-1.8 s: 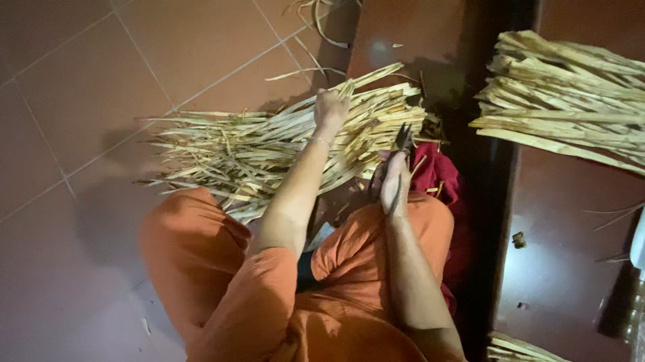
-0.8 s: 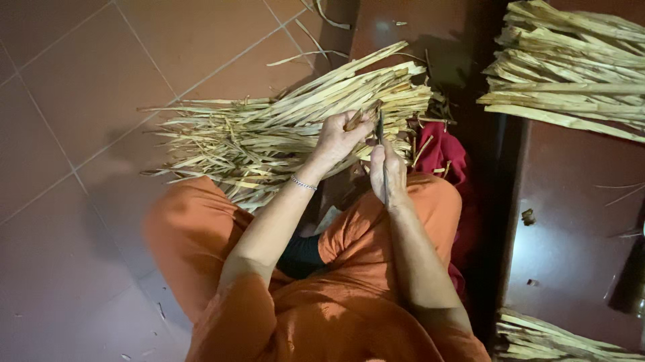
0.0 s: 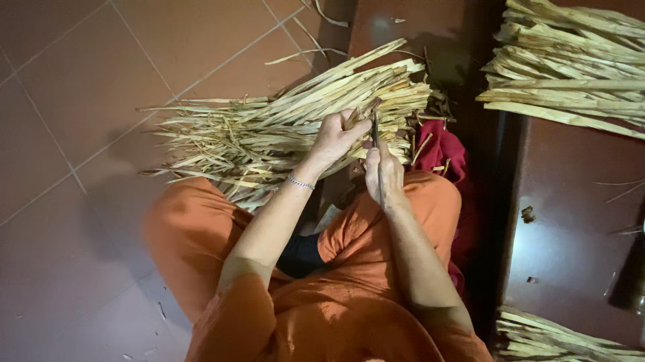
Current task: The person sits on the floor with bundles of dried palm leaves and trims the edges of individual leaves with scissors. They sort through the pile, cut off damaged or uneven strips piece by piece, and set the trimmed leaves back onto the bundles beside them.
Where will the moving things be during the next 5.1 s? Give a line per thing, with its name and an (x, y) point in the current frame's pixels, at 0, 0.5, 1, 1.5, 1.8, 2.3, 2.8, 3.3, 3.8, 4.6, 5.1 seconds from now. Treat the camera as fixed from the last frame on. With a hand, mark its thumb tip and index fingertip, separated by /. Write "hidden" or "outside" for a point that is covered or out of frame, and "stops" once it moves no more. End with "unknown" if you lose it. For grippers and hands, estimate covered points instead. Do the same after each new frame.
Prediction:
black-handled scissors: (376, 139) (377, 137) (387, 135) (375, 139) (373, 138) (373, 138) (427, 152) (413, 128) (377, 134) (374, 139) (355, 130)
small bunch of dried palm leaves: (349, 124) (348, 123) (343, 126) (342, 126) (342, 125) (340, 125) (328, 111) (360, 108) (341, 129) (341, 128) (314, 111)
left hand: (368, 124)/(359, 131) (367, 125)/(361, 132) (363, 130)/(358, 133) (362, 128)/(362, 126) (363, 126)/(363, 129) (360, 129)/(360, 130) (343, 98)/(334, 103) (375, 112)/(363, 107) (363, 122)/(361, 116) (361, 125)/(360, 116) (339, 106)/(330, 95)
right hand: (375, 150)/(371, 144) (372, 147)/(369, 145) (384, 142)/(370, 143) (375, 146)/(367, 145) (374, 147)/(365, 153) (374, 146)/(366, 150) (467, 140)/(426, 137) (418, 129)/(389, 138) (373, 141)/(373, 136) (367, 148)/(371, 136) (345, 140)/(352, 115)

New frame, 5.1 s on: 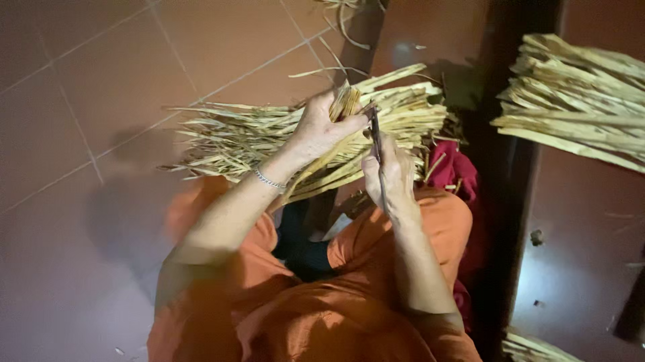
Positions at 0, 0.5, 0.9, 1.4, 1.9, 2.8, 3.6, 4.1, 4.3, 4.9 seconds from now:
black-handled scissors: (377, 144) (358, 124) (360, 127) (361, 129) (367, 133) (499, 151) (398, 125) (386, 127) (387, 125) (377, 133)
small bunch of dried palm leaves: (340, 123) (317, 102) (322, 116) (324, 119) (331, 126) (353, 153) (334, 123) (339, 131) (335, 139) (331, 139)
left hand: (364, 120)/(357, 110) (343, 96)/(337, 95) (349, 115)/(343, 113) (351, 122)/(346, 125) (353, 121)/(345, 132) (358, 145)/(363, 129) (354, 111)/(352, 110) (362, 119)/(355, 118) (363, 122)/(363, 118) (363, 122)/(357, 117)
right hand: (367, 152)/(375, 131) (340, 138)/(351, 108) (357, 137)/(356, 134) (358, 137)/(355, 128) (364, 143)/(357, 139) (537, 160)/(486, 135) (397, 132)/(389, 125) (382, 133)/(379, 128) (383, 132)/(377, 138) (373, 138)/(370, 135)

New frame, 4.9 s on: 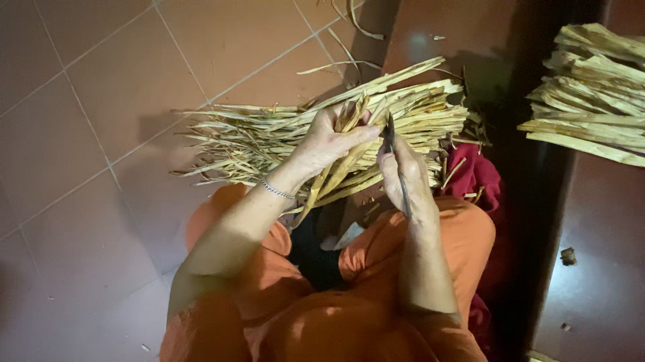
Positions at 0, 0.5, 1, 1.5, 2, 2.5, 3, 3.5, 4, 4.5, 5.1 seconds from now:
black-handled scissors: (390, 144) (388, 144) (384, 146) (384, 146) (378, 148) (379, 145) (378, 146) (377, 149) (388, 145) (527, 161) (565, 191)
small bunch of dried palm leaves: (341, 151) (341, 151) (339, 150) (341, 154) (335, 151) (338, 151) (337, 154) (335, 154) (337, 159) (340, 157) (360, 171)
left hand: (375, 133)/(369, 126) (372, 129)/(368, 128) (372, 129)/(367, 129) (374, 133)/(369, 136) (363, 121)/(356, 124) (367, 122)/(356, 125) (368, 129)/(363, 129) (364, 130)/(359, 131) (367, 141)/(363, 144) (363, 140)/(354, 138) (362, 176)/(361, 170)
right hand: (386, 152)/(383, 145) (380, 151)/(385, 130) (380, 152)/(377, 143) (382, 155)/(371, 154) (378, 154)/(369, 145) (377, 154)/(368, 152) (381, 156)/(366, 152) (377, 156)/(366, 154) (386, 151)/(378, 149) (565, 174)/(506, 146) (612, 219)/(562, 176)

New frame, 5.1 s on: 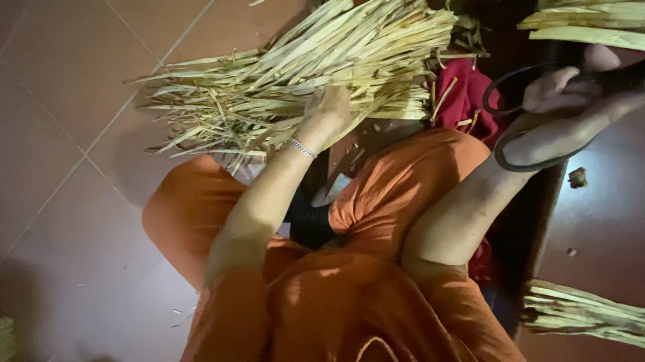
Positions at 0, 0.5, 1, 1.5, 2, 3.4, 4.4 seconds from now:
black-handled scissors: (584, 85) (549, 67) (365, 69) (355, 69) (350, 72) (575, 80) (353, 70)
small bunch of dried palm leaves: (343, 106) (338, 101) (301, 84) (302, 94) (299, 94) (368, 93) (303, 97)
left hand: (345, 112)/(343, 105) (354, 108)/(348, 91) (336, 52)/(333, 45) (340, 55)/(341, 48) (338, 56)/(342, 50) (370, 110)/(375, 95) (334, 50)/(333, 50)
right hand: (643, 112)/(581, 66) (589, 78)/(522, 73) (365, 74)/(358, 58) (355, 81)/(353, 76) (353, 88)/(344, 72) (619, 94)/(546, 62) (355, 78)/(353, 80)

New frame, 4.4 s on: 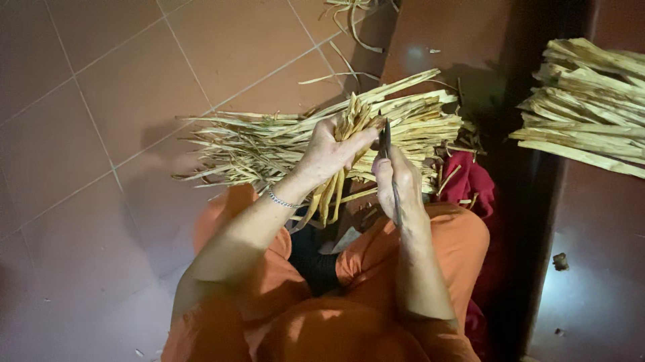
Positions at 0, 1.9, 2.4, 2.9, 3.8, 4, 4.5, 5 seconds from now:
black-handled scissors: (385, 151) hidden hidden (393, 176) (393, 176) (393, 176) (393, 176) (400, 160)
small bunch of dried palm leaves: (340, 163) hidden (250, 100) (159, 110) (435, 102) (444, 95) (386, 62) (368, 66)
right hand: (383, 157)/(379, 158) (320, 170)/(344, 96) (262, 165)/(256, 146) (358, 147)/(346, 127) (387, 127)/(380, 117) (381, 126)/(380, 115) (429, 125)/(437, 120) (394, 174)/(411, 150)

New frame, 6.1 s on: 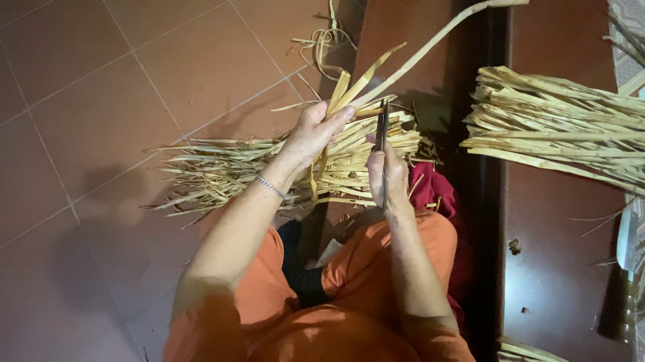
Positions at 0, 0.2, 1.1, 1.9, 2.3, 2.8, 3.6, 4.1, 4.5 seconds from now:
black-handled scissors: (381, 144) (381, 148) (378, 155) (406, 159) (451, 140) (478, 132) (403, 173) (404, 160) (412, 161)
small bunch of dried palm leaves: (341, 104) (343, 104) (347, 110) (339, 111) (332, 117) (335, 122) (314, 118) (312, 129) (311, 114)
left hand: (351, 110)/(346, 119) (353, 113)/(351, 121) (357, 117)/(358, 123) (350, 120)/(348, 124) (339, 127)/(335, 128) (339, 135)/(337, 136) (300, 108)/(312, 110) (300, 120)/(310, 126) (288, 103)/(309, 114)
right hand: (378, 151)/(374, 136) (381, 153)/(370, 145) (376, 159)/(366, 153) (412, 155)/(388, 145) (455, 140)/(440, 118) (479, 135)/(448, 128) (414, 161)/(383, 154) (413, 152)/(382, 143) (417, 150)/(389, 149)

